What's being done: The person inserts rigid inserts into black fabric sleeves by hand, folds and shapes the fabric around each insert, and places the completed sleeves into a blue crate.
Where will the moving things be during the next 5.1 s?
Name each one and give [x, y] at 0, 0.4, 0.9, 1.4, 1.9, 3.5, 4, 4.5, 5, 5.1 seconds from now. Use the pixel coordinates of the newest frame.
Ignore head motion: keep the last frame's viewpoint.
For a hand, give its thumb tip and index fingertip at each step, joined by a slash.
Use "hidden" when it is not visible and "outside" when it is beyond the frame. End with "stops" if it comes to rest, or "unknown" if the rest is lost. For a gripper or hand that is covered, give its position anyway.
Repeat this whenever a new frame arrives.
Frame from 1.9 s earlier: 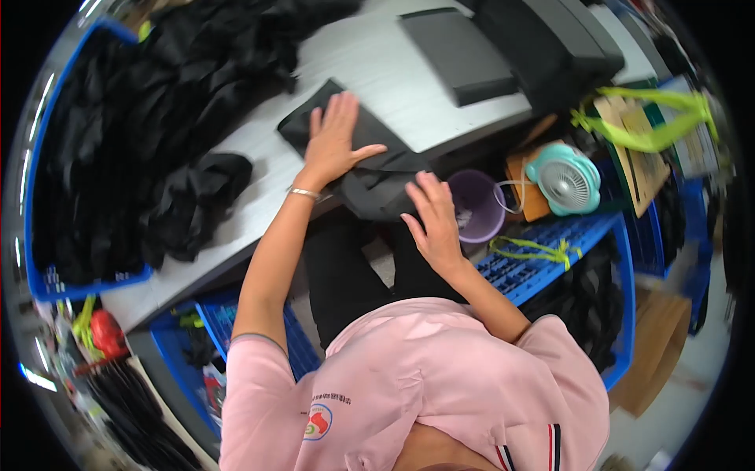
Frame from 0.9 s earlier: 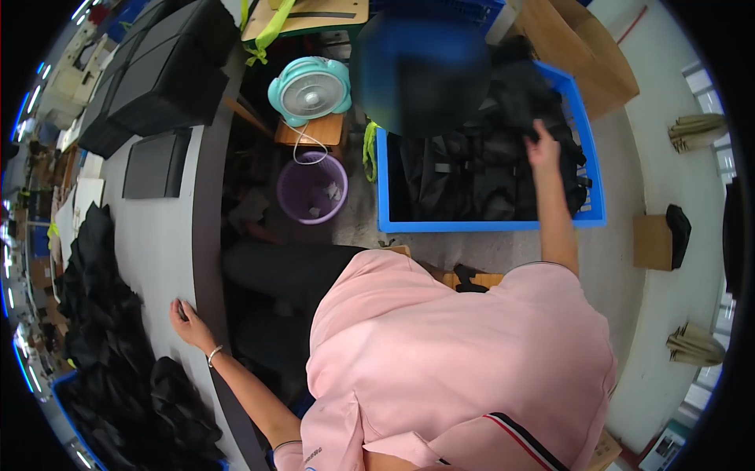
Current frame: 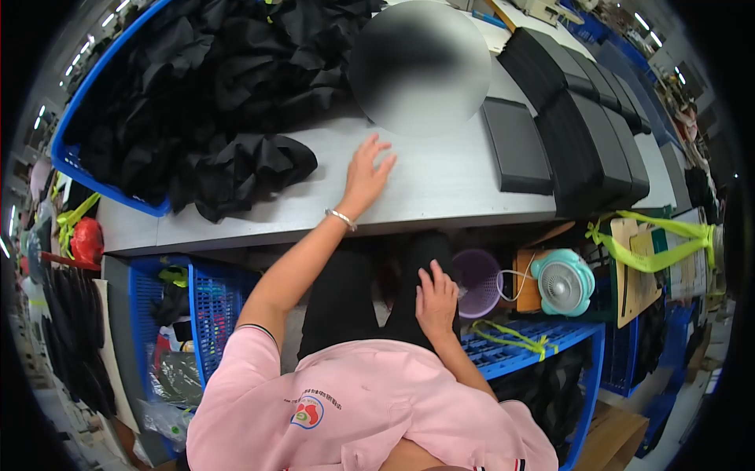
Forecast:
black fabric sleeve: hidden [368, 85] [445, 172] [440, 203] [444, 250] [415, 215] [426, 253] [429, 306] [370, 254] [365, 255]
left hand: [391, 157]/[387, 144] [372, 58]/[365, 42] [426, 189]/[420, 177] [438, 267]/[437, 260] [423, 230]/[406, 196] [386, 166]/[391, 172] [426, 216]/[427, 221] [419, 276]/[435, 278] [395, 225]/[406, 212] [393, 225]/[403, 210]
right hand: [424, 290]/[428, 272] [425, 287]/[429, 269] [430, 233]/[430, 218] [433, 206]/[434, 192] [432, 247]/[436, 230] [394, 250]/[396, 240] [433, 245]/[452, 224] [398, 244]/[401, 253] [414, 262]/[406, 263] [436, 248]/[428, 247]

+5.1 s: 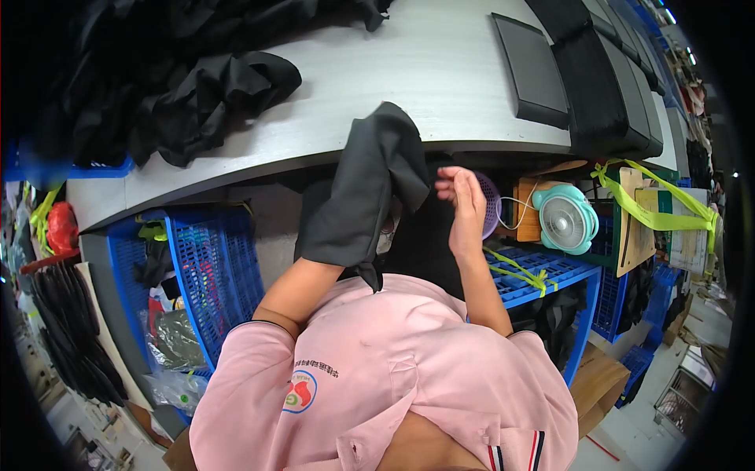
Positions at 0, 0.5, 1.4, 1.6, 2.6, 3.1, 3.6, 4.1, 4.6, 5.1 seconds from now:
black fabric sleeve: [372, 188] [395, 183] [392, 189] [385, 188] [408, 73] [425, 50] [415, 67] [415, 67] [435, 57] [439, 70]
flat dark grey rigid insert: [532, 65] [532, 65] [532, 65] [532, 65] [532, 65] [544, 51] [448, 157] [479, 189] [435, 172] [454, 144]
left hand: [405, 149]/[414, 131] [415, 170]/[417, 142] [419, 198]/[429, 166] [409, 200]/[419, 172] [409, 188]/[405, 151] [444, 121]/[431, 101] [434, 189]/[465, 158] [448, 173]/[444, 156] [387, 90]/[401, 72] [406, 110]/[417, 94]
right hand: [449, 176]/[439, 174] [480, 159]/[462, 156] [454, 173]/[450, 163] [453, 175]/[458, 150] [481, 41]/[487, 29] [549, 71]/[553, 69] [455, 226]/[459, 212] [466, 227]/[469, 205] [450, 204]/[446, 186] [475, 197]/[494, 164]

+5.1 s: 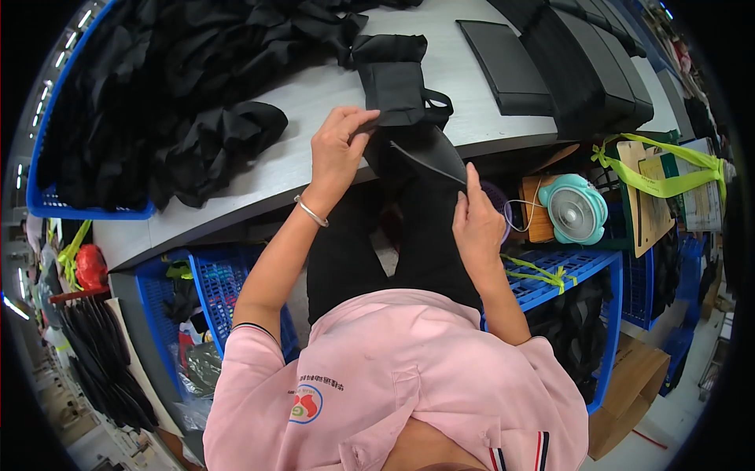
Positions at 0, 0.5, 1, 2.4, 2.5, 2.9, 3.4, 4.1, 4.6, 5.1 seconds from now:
black fabric sleeve: [393, 88] [391, 117] [439, 117] [424, 135] [427, 132] [422, 114] [427, 97] [391, 86] [389, 92] [380, 85]
flat dark grey rigid insert: [425, 153] [429, 180] [433, 208] hidden hidden hidden hidden hidden hidden hidden
left hand: [374, 131]/[379, 115] [434, 181]/[445, 169] [413, 204]/[408, 166] [421, 204]/[428, 170] [419, 203]/[425, 166] [372, 175]/[372, 150] [396, 177]/[405, 178] [386, 168]/[387, 165] [355, 152]/[350, 154] [429, 162]/[425, 152]
right hand: [457, 199]/[466, 164] [424, 211]/[426, 182] [449, 152]/[443, 138] [436, 157]/[430, 152] [434, 152]/[430, 147] [423, 138]/[424, 127] [398, 160]/[400, 143] [375, 134]/[385, 136] [374, 149]/[373, 135] [356, 156]/[361, 139]

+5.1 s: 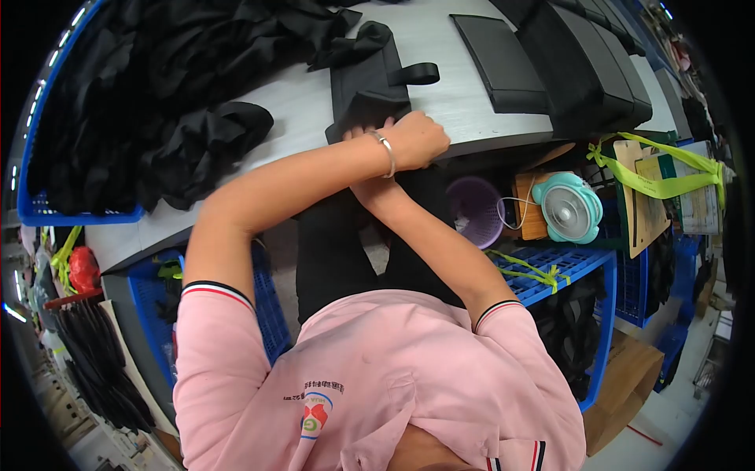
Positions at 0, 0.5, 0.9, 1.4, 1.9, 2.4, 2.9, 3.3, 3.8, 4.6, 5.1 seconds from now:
black fabric sleeve: [368, 82] [346, 86] [350, 80] [385, 127] [382, 134] [408, 207] [382, 166] [559, 275] [595, 390] hidden hidden
black fabric sleeve: [229, 131] [229, 131] [229, 131] [229, 131] [229, 131] [229, 131] [229, 131] [229, 131] [229, 131] [280, 127] [331, 118]
left hand: [419, 162]/[415, 152] [345, 158]/[355, 154] [361, 132]/[367, 130] [408, 127]/[417, 111] [355, 140]/[350, 127] [368, 198]/[377, 197] [354, 170]/[360, 165] [497, 266]/[499, 242] [392, 226]/[394, 215] [285, 140]/[276, 125] [352, 157]/[360, 136]
right hand: [343, 156]/[349, 139] [339, 165]/[335, 151] [346, 153]/[343, 140] [371, 201]/[367, 182] [371, 222]/[369, 210] [438, 235]/[437, 217] [491, 286]/[490, 262] [542, 321]/[543, 308] [581, 390]/[576, 394] [351, 164]/[355, 140] [393, 156]/[386, 142]

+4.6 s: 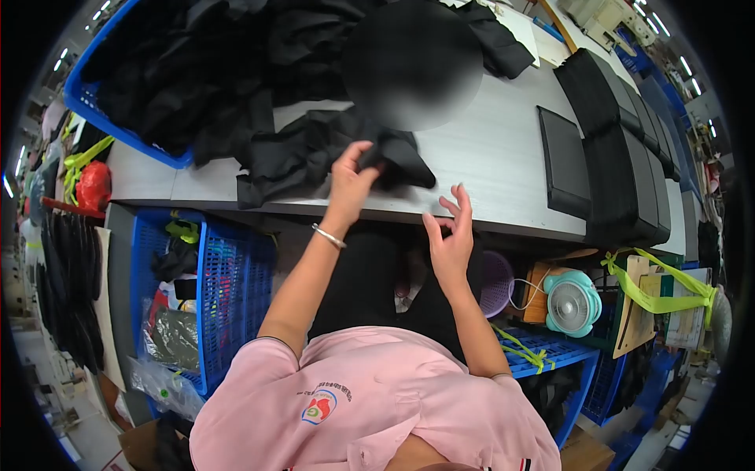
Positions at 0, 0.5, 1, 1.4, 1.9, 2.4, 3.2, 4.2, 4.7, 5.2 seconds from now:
black fabric sleeve: [377, 151] [442, 169] [499, 239] [506, 297] [480, 305] [493, 310] [496, 276] [436, 201] [465, 269] [449, 353]
left hand: [380, 165]/[376, 147] [445, 210]/[462, 196] [508, 298]/[520, 297] [520, 336]/[534, 316] [503, 266]/[506, 255] [485, 259]/[482, 262] [482, 242]/[481, 219] [433, 126]/[432, 133] [475, 225]/[474, 238] [450, 321]/[465, 314]
right hand: [435, 214]/[446, 194] [482, 224]/[486, 212] [475, 257]/[474, 258] [545, 271]/[541, 244] [515, 252]/[505, 231] [506, 247]/[497, 229] [491, 230]/[495, 210] [443, 286]/[437, 268] [480, 254]/[487, 241] [450, 304]/[454, 300]

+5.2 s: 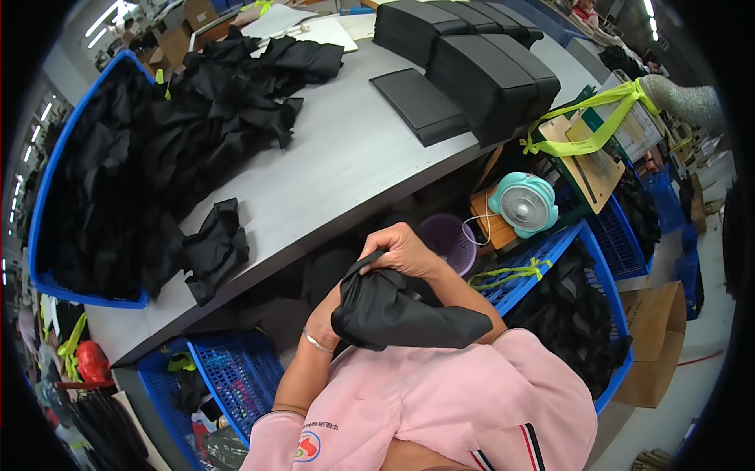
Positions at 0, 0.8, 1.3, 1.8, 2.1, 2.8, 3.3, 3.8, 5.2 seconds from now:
black fabric sleeve: [401, 313] [419, 250] [405, 263] [332, 258] [356, 242] [352, 241] [330, 155] [343, 151] [335, 146]
left hand: [371, 286]/[387, 273] [445, 181]/[451, 175] [415, 200]/[410, 187] [338, 209]/[342, 188] [339, 255]/[360, 243] [328, 231]/[357, 220] [330, 206]/[336, 201] [314, 163]/[323, 161] [326, 184]/[295, 172]
right hand: [362, 273]/[364, 268] [455, 254]/[449, 252] [451, 238]/[446, 235] [391, 233]/[393, 241] [374, 164]/[370, 170] [390, 203]/[380, 189] [373, 121]/[374, 112] [345, 182]/[350, 174] [406, 121]/[417, 112]

